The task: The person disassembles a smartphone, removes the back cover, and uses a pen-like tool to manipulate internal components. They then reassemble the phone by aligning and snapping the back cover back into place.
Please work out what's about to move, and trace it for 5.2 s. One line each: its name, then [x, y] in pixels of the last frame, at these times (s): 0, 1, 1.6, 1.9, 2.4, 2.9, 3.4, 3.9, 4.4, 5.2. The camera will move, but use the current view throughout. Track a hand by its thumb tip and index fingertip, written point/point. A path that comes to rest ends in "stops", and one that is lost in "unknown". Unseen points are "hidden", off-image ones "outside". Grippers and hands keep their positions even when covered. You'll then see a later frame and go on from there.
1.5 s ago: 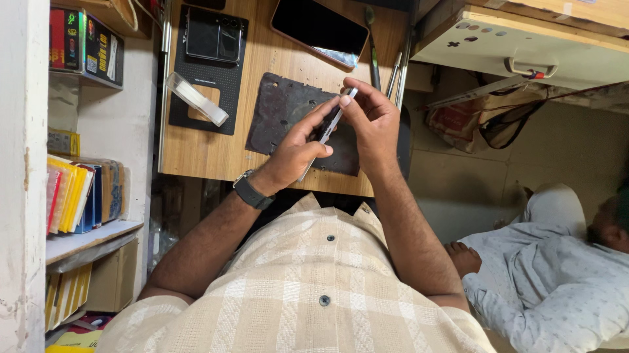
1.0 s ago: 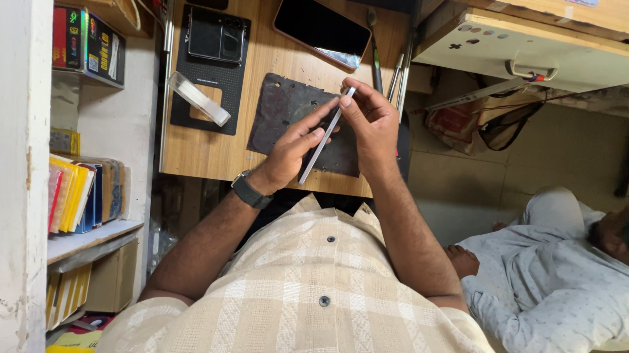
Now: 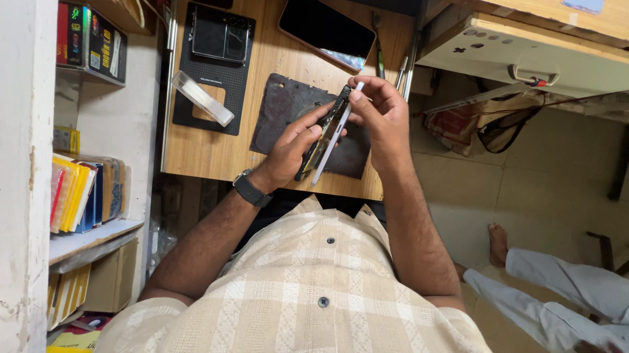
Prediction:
left hand: [317, 127]/[336, 101] [325, 134]/[339, 99] [327, 135]/[338, 96] [327, 134]/[336, 96] [327, 135]/[335, 96] [327, 136]/[336, 99] [332, 139]/[339, 98] stops
right hand: [355, 94]/[356, 81] [351, 97]/[355, 78] [352, 97]/[352, 75] [352, 101]/[354, 77] [350, 102]/[353, 80] [346, 103]/[352, 79] [349, 104]/[351, 81] [350, 104]/[352, 81] [351, 101]/[353, 81] [345, 103]/[350, 81]

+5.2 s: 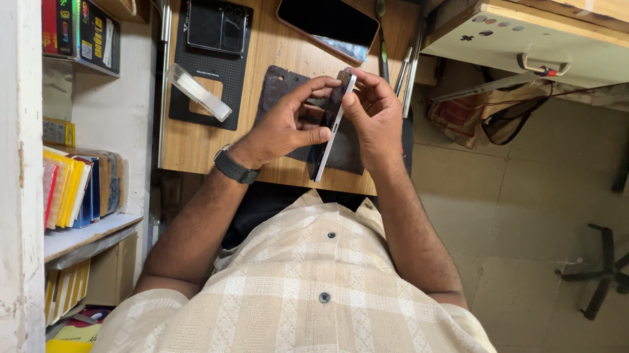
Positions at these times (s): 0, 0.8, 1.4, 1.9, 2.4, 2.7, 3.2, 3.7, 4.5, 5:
opened smartphone with lavender frame: [333, 126] [331, 124] [330, 122] [312, 97] [312, 106] [323, 116] [332, 125] [331, 128] stops
left hand: [332, 136]/[337, 82] [330, 141]/[337, 88] [329, 143]/[338, 85] [319, 120]/[274, 49] [318, 119]/[276, 68] [323, 123]/[295, 87] [319, 128]/[316, 118] [320, 129]/[316, 120] [322, 133]/[320, 122] [325, 133]/[321, 126]
right hand: [345, 96]/[351, 73] [338, 104]/[350, 75] [340, 99]/[354, 71] [313, 142]/[327, 107] [328, 129]/[328, 111] [341, 130]/[337, 119] [336, 136]/[338, 121] [333, 137]/[338, 126] [333, 141]/[338, 129] [404, 84]/[406, 76]

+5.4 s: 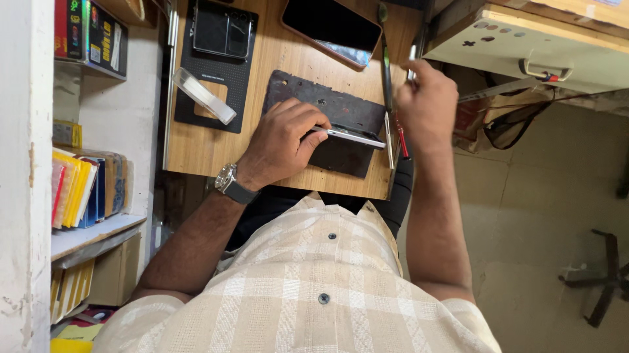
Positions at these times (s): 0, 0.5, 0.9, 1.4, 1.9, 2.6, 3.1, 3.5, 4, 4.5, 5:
black and silver pen-like knife: [409, 76] [380, 153] [382, 145] [378, 146] [376, 149] [388, 146] [364, 153] [364, 147] [369, 135] [366, 136] [365, 138]
left hand: [328, 136]/[325, 129] [325, 134]/[323, 124] [327, 135]/[323, 125] [328, 135]/[324, 125] [328, 134]/[323, 124] [325, 141]/[318, 135] [321, 155]/[314, 143] [326, 147]/[318, 137] [319, 136]/[320, 128] [319, 129]/[318, 127] [318, 129]/[318, 128]
right hand: [406, 79]/[406, 64] [371, 151]/[371, 132] [356, 138]/[361, 134] [350, 138]/[357, 135] [349, 140]/[357, 136] [376, 126]/[371, 117] [335, 158]/[352, 163] [338, 150]/[353, 153] [344, 140]/[358, 139] [341, 139]/[356, 141] [339, 137]/[356, 143]

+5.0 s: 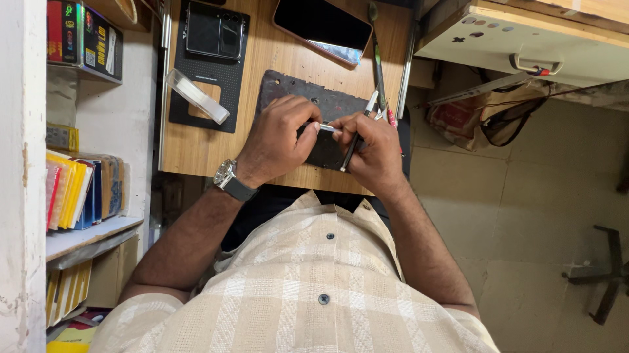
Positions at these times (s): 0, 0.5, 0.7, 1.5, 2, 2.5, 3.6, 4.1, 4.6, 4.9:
opened smartphone with lavender frame: [327, 127] [330, 124] [329, 123] [331, 123] [330, 123] [329, 125] [331, 124] [329, 126] [325, 133] [322, 141]
black and silver pen-like knife: [359, 132] [360, 128] [362, 126] [366, 128] [367, 129] [368, 131] [370, 134] [368, 135] [386, 112] [374, 94]
left hand: [313, 125]/[314, 124] [314, 134]/[324, 124] [314, 134]/[320, 122] [316, 131]/[322, 119] [316, 130]/[322, 118] [316, 128]/[321, 117] [312, 131]/[320, 121] [323, 134]/[321, 115] [314, 138]/[312, 130] [306, 153]/[309, 143]
right hand: [335, 134]/[351, 139] [340, 131]/[352, 133] [340, 129]/[353, 133] [341, 129]/[354, 133] [341, 128]/[354, 133] [340, 130]/[353, 134] [339, 130]/[352, 133] [338, 136]/[341, 125] [369, 108]/[368, 92] [368, 115]/[361, 91]

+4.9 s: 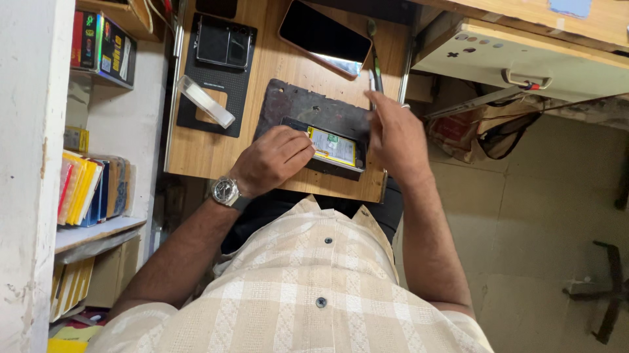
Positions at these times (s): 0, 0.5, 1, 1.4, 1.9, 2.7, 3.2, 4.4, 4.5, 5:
opened smartphone with lavender frame: [324, 146] [328, 129] [320, 114] [326, 113] [329, 126] [326, 93] [325, 90] [314, 79] [310, 79] [308, 74]
black and silver pen-like knife: [374, 98] [440, 152] stops
left hand: [309, 158]/[311, 148] [306, 138]/[312, 133] [303, 85]/[316, 83] [316, 82]/[328, 79] [310, 84]/[328, 90] [304, 86]/[318, 87] [304, 88]/[315, 83] [288, 83]/[302, 79] [285, 81]/[299, 78] [282, 80]/[296, 82]
right hand: [368, 122]/[362, 100] [338, 114]/[330, 112] [340, 108]/[337, 106] [349, 88]/[343, 86] [352, 78]/[340, 85] [351, 84]/[335, 87] [347, 94]/[333, 94] [340, 105]/[322, 111] [340, 107]/[321, 114] [340, 111]/[320, 122]

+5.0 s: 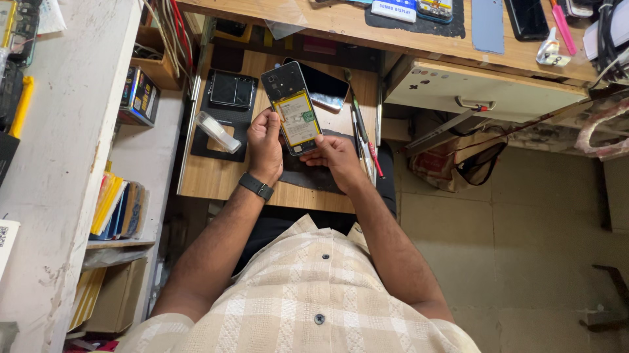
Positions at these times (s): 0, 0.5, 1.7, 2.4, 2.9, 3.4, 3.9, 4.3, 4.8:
opened smartphone with lavender frame: [293, 109] [294, 117] [319, 139] [316, 139] [317, 143] [318, 142] [320, 140] [312, 149] [307, 147]
left hand: [273, 114]/[284, 115] [275, 117]/[277, 110] [314, 137]/[313, 129] [304, 139]/[300, 117] [304, 146]/[300, 124] [302, 145]/[301, 128] [306, 151]/[300, 131] [294, 148]/[301, 140] [296, 150]/[291, 142]
right hand: [318, 135]/[304, 145] [320, 145]/[326, 119] [322, 140]/[322, 131] [321, 144]/[325, 122] [320, 149]/[320, 130] [322, 150]/[321, 135] [317, 154]/[315, 147] [328, 159]/[335, 128] [315, 154]/[317, 147]

